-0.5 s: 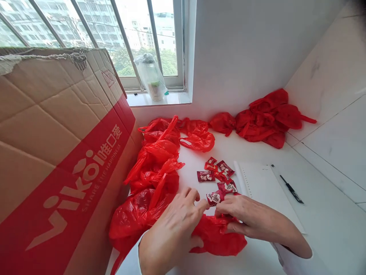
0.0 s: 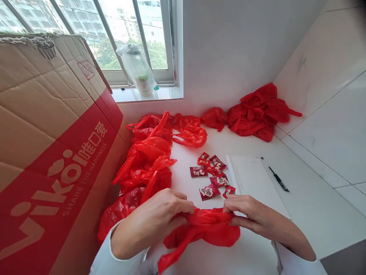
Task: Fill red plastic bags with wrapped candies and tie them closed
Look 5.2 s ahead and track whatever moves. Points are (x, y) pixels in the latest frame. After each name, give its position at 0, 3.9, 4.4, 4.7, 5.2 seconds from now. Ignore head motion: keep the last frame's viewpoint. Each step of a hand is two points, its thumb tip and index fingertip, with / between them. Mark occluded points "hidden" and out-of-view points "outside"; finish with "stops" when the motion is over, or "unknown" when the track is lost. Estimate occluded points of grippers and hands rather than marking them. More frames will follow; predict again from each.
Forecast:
red plastic bag: (205, 227) (226, 249) (219, 248) (214, 244) (201, 240)
left hand: (186, 216)/(181, 227) (160, 266)/(205, 242) (141, 264)/(195, 230) (155, 244)/(194, 208) (158, 220)/(180, 202)
right hand: (228, 218)/(235, 225) (266, 240)/(247, 208) (264, 239)/(247, 221) (228, 244)/(217, 247) (220, 229)/(218, 232)

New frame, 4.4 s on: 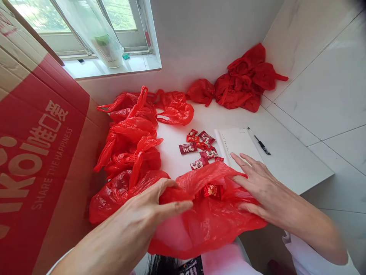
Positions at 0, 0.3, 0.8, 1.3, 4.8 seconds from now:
red plastic bag: (206, 210) (200, 208) (189, 207) (206, 203) (204, 216)
left hand: (130, 239)/(181, 200) (142, 220)/(178, 181) (142, 199)/(164, 179) (208, 212)/(215, 185) (164, 214)/(184, 175)
right hand: (245, 195)/(231, 184) (213, 205)/(203, 210) (207, 194)/(205, 198) (230, 188)/(213, 187) (215, 199)/(195, 189)

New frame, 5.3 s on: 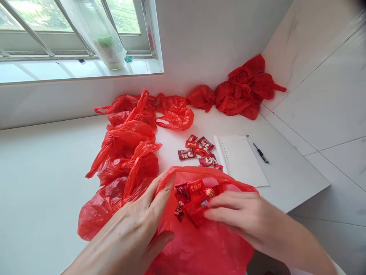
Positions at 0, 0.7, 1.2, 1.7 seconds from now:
red plastic bag: (200, 229) (210, 228) (210, 230) (203, 231)
dark red wrapped candy: (218, 167) (216, 165) (217, 164) (213, 216)
left hand: (162, 228)/(171, 184) (166, 232)/(176, 184) (166, 227)/(180, 183) (168, 226)/(175, 176)
right hand: (229, 225)/(211, 233) (216, 174)/(211, 165) (220, 165)/(216, 166) (246, 218)/(231, 219)

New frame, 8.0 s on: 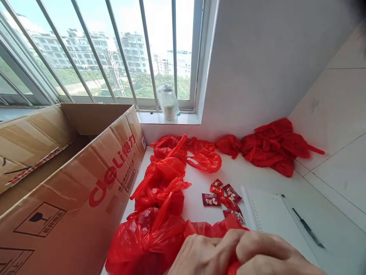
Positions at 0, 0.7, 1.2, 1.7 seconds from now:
red plastic bag: (214, 233) (218, 240) (220, 230) (219, 234)
left hand: (249, 268)/(251, 252) (216, 215)/(224, 213) (217, 244)/(222, 258) (206, 215)/(215, 219)

